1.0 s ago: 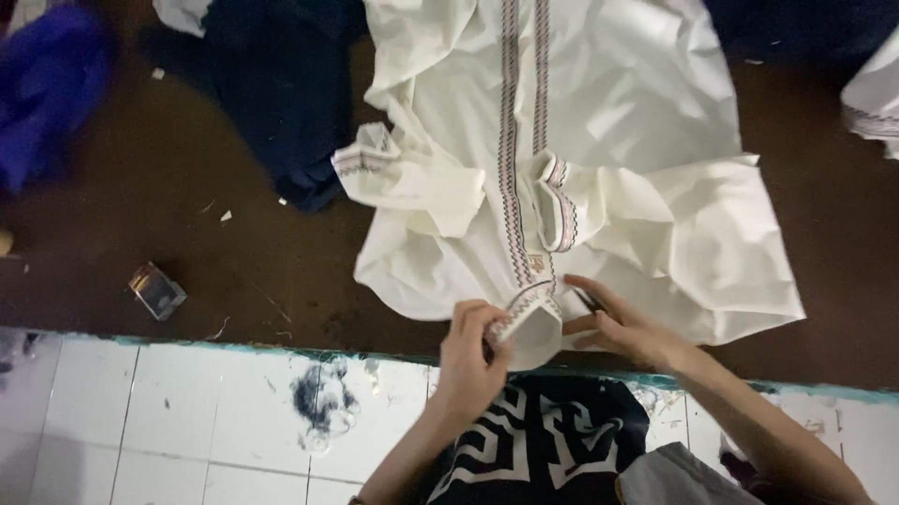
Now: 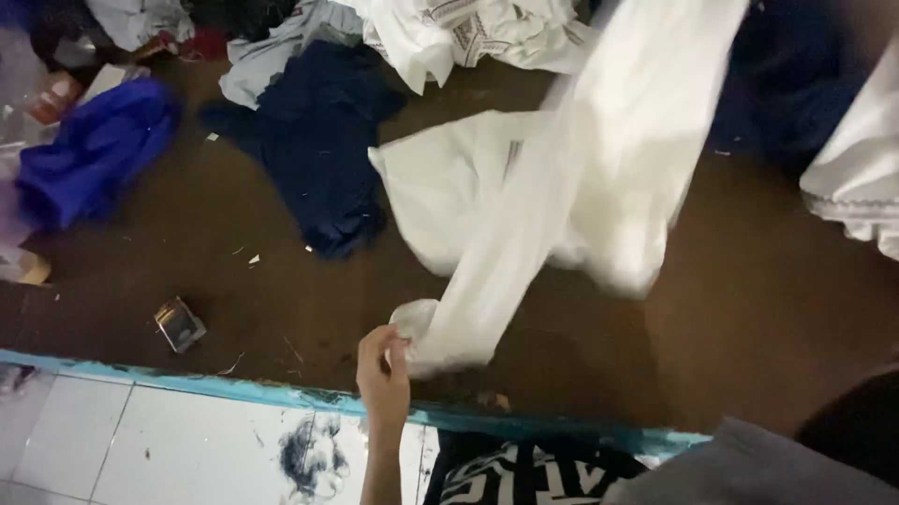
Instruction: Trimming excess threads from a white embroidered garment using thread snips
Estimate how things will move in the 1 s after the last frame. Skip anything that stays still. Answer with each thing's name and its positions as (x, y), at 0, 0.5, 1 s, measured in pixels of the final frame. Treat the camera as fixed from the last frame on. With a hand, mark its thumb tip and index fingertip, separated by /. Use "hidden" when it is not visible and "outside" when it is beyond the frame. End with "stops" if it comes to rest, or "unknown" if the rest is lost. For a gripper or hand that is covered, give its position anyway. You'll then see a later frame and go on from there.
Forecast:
left hand: (396, 344)/(397, 328) (438, 345)/(426, 332) (615, 333)/(605, 300)
right hand: (594, 234)/(568, 221) (760, 192)/(750, 176) unknown

